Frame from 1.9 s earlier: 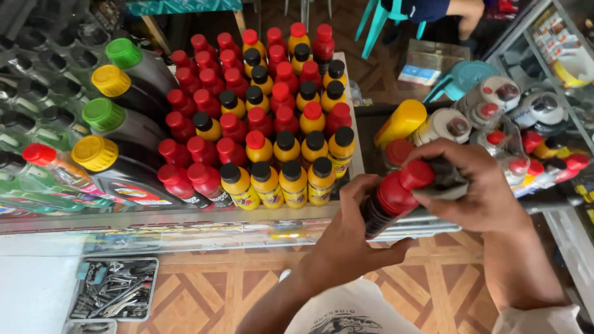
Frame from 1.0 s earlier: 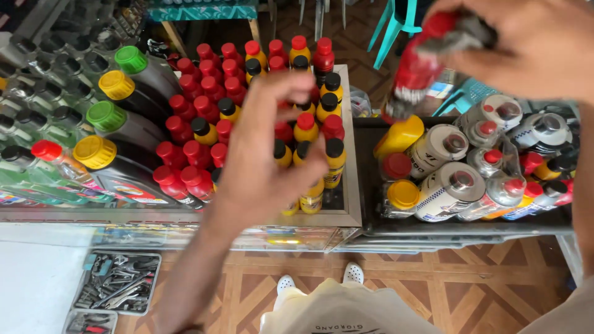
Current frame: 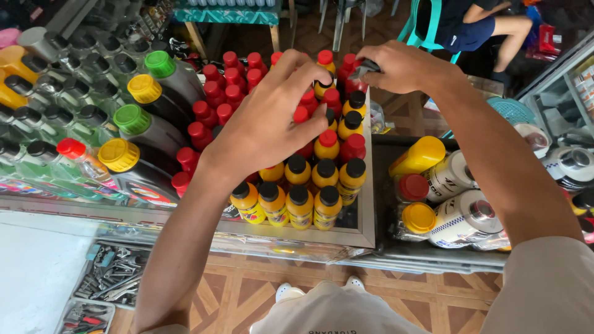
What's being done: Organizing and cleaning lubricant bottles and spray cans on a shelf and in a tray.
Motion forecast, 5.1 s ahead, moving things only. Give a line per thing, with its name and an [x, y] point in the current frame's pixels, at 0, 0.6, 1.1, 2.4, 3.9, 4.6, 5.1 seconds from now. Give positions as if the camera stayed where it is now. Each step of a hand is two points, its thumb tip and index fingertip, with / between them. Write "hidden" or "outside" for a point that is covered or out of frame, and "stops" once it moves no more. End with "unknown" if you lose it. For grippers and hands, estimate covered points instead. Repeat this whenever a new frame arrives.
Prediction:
red bottle with black label: [347, 69] [347, 69] [360, 61] [370, 318] [270, 281] [311, 327] [312, 320]
dark gray cleaning cloth: [366, 69] [366, 46] [371, 43] hidden hidden [408, 151] [380, 130]
left hand: [320, 117]/[325, 81] [308, 137]/[311, 107] [293, 222]/[295, 187] outside/[355, 298] [273, 294]/[273, 255] outside/[323, 299] outside/[322, 290]
right hand: [370, 78]/[363, 60] [361, 59]/[356, 43] [364, 48]/[370, 41] outside/[381, 286] outside/[286, 306] [405, 158]/[403, 136] [366, 134]/[363, 122]

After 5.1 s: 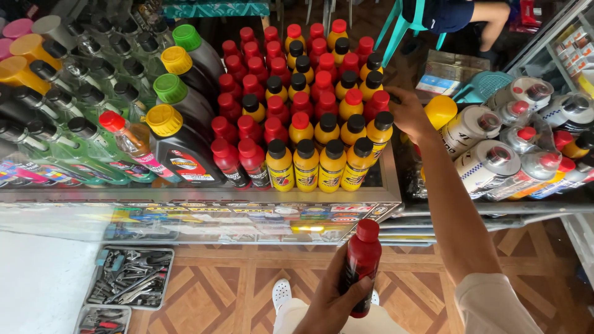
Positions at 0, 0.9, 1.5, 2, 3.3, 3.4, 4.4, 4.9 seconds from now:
red bottle with black label: [361, 266] [353, 235] [368, 260] [366, 282] [364, 262] [353, 250] [401, 256] [482, 188]
dark gray cleaning cloth: [394, 97] [389, 176] [383, 266] [379, 277] [379, 256] [376, 276] [477, 258] [536, 154]
left hand: [369, 281]/[362, 243] [353, 245]/[352, 217] [368, 270]/[369, 244] [362, 289]/[361, 247] [356, 261]/[363, 242] [359, 262]/[344, 228] [423, 283]/[405, 246] [479, 214]/[470, 163]
right hand: [381, 102]/[376, 92] [366, 244]/[357, 223] [378, 296]/[386, 217] [379, 314]/[372, 234] [375, 288]/[383, 237] [367, 312]/[381, 259] [469, 271]/[471, 247] [504, 176]/[491, 150]

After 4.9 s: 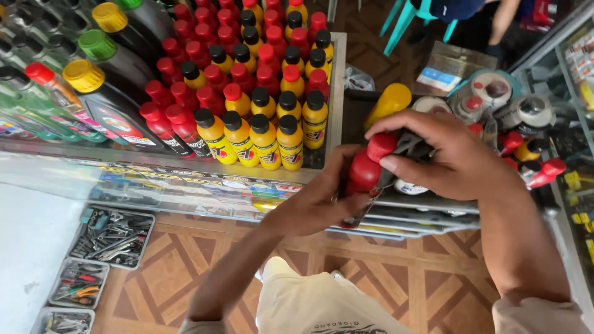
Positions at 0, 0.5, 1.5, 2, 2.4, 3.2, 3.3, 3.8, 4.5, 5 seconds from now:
red bottle with black label: [366, 176] [349, 19] [302, 5] [302, 20] [301, 18] [305, 29] stops
red bottle with black label: [544, 173] [544, 173] [544, 173] [544, 173] [544, 173] [544, 173] [544, 173] [544, 173] [544, 173] [522, 161]
dark gray cleaning cloth: [414, 147] outside outside [314, 8] [315, 6] [552, 94] [541, 134] [524, 202] [509, 259] [492, 196]
left hand: [366, 202]/[369, 152] [356, 50]/[365, 4] outside outside outside [366, 18]/[383, 3] [384, 112]/[400, 106] [323, 253]/[320, 244] [327, 265]/[327, 251] unknown
right hand: [385, 166]/[373, 138] [380, 13]/outside [318, 1]/outside [314, 20]/[305, 14] [315, 17]/[303, 10] [521, 98]/[532, 76] outside [436, 296]/[428, 303] [516, 257]/[514, 250] [477, 192]/[489, 170]

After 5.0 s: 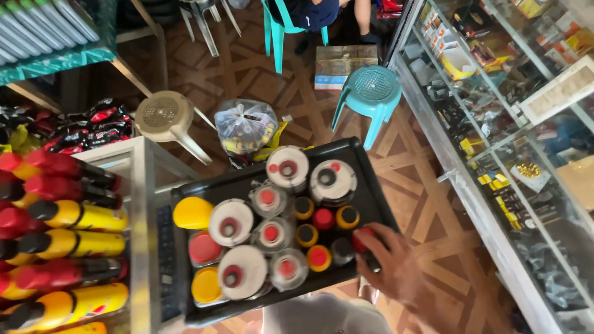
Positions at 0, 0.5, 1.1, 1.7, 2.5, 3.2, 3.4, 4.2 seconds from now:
red bottle with black label: [366, 244] [406, 245] [450, 266] [417, 295] [402, 222] [404, 219] [384, 221] [379, 226]
dark gray cleaning cloth: [373, 263] hidden hidden [419, 281] [394, 237] [400, 219] [381, 246] [394, 237]
right hand: [359, 258]/[359, 233] [388, 259]/[380, 243] [427, 321]/[425, 258] outside/[416, 248] [402, 293]/[400, 235] [404, 260]/[400, 223] [391, 253]/[384, 228] [398, 239]/[397, 215]

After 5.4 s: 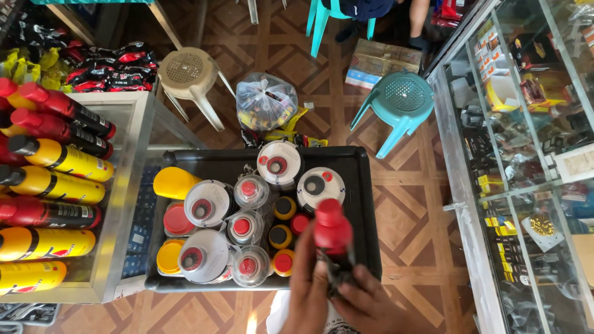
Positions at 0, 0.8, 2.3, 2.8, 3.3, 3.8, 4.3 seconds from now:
red bottle with black label: [333, 243] [364, 262] [371, 273] [384, 263] [377, 261] [380, 267] [388, 273]
dark gray cleaning cloth: [338, 274] [375, 236] [388, 267] [403, 250] [388, 251] [395, 249] [397, 245]
left hand: [329, 263]/[318, 227] [354, 272]/[356, 239] [374, 295]/[368, 260] [382, 282]/[369, 235] [369, 267]/[363, 230] [368, 271]/[365, 234] [385, 282]/[377, 240]
right hand: [337, 295]/[334, 286] [355, 321]/[375, 250] outside/[390, 262] outside/[400, 254] outside/[385, 246] outside/[391, 253] [384, 333]/[399, 254]

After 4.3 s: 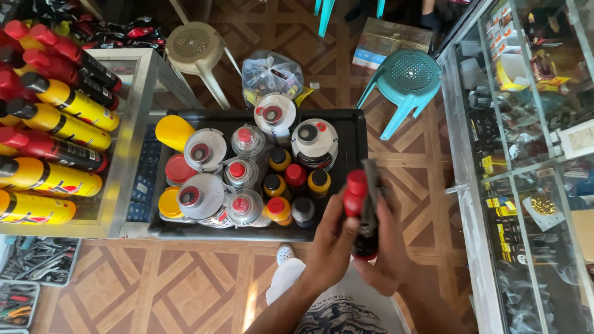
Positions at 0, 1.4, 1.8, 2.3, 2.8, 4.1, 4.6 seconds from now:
red bottle with black label: [360, 213] [366, 230] [360, 246] [368, 241] [356, 254] [365, 206] [341, 211]
dark gray cleaning cloth: [370, 190] [360, 218] [367, 223] [414, 212] [382, 213] [393, 207] [363, 214]
left hand: [355, 218]/[352, 185] [371, 264]/[345, 215] [374, 265]/[345, 224] [377, 264]/[367, 222] [366, 252]/[364, 227] [327, 245]/[315, 231] [296, 244]/[286, 235]
right hand: [355, 266]/[371, 197] [353, 271]/[354, 235] [371, 236]/[367, 214] [429, 211]/[428, 207] [397, 209]/[389, 207] [378, 220]/[370, 194] [350, 222]/[342, 203]

